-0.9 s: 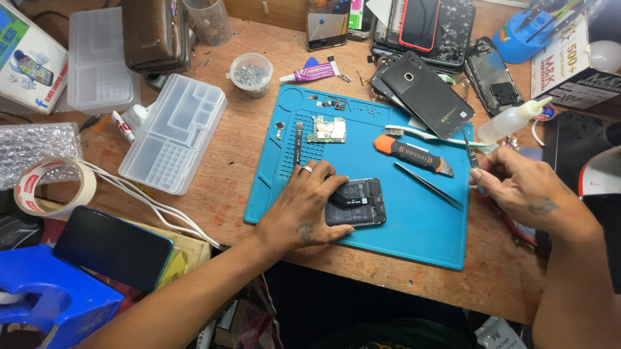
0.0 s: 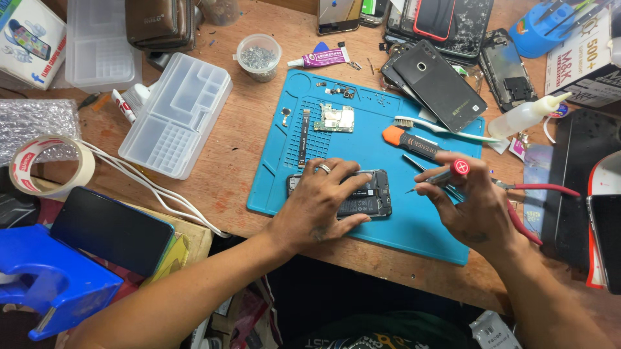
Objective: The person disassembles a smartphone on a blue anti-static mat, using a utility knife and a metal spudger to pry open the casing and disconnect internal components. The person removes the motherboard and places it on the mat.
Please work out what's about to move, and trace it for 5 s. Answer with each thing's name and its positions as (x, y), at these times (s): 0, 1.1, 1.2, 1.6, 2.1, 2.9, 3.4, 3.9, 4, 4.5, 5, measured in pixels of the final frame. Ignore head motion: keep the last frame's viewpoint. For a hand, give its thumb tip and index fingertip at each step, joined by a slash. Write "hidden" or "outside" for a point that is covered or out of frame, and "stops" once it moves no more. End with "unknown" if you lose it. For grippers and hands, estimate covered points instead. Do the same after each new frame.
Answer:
precision screwdriver with red cap: (439, 177) (412, 175) (411, 177) (411, 178) (409, 180) (418, 172) (413, 175) (413, 177) (427, 178) (456, 194) (456, 190)
left hand: (366, 224)/(367, 178) (367, 219)/(366, 183) (366, 220)/(365, 183) (366, 220)/(365, 183) (365, 221)/(364, 185) (366, 221)/(365, 183) (366, 200)/(363, 178) (352, 183)/(352, 177) (337, 154)/(335, 151) (294, 75)/(297, 70) (289, 86)/(302, 66)
right hand: (419, 189)/(444, 157) (389, 187)/(412, 156) (389, 185)/(411, 158) (389, 193)/(411, 167) (400, 194)/(406, 170) (404, 190)/(404, 155) (400, 187)/(406, 153) (399, 190)/(412, 156) (412, 189)/(428, 157) (447, 202)/(471, 181) (448, 195)/(474, 177)

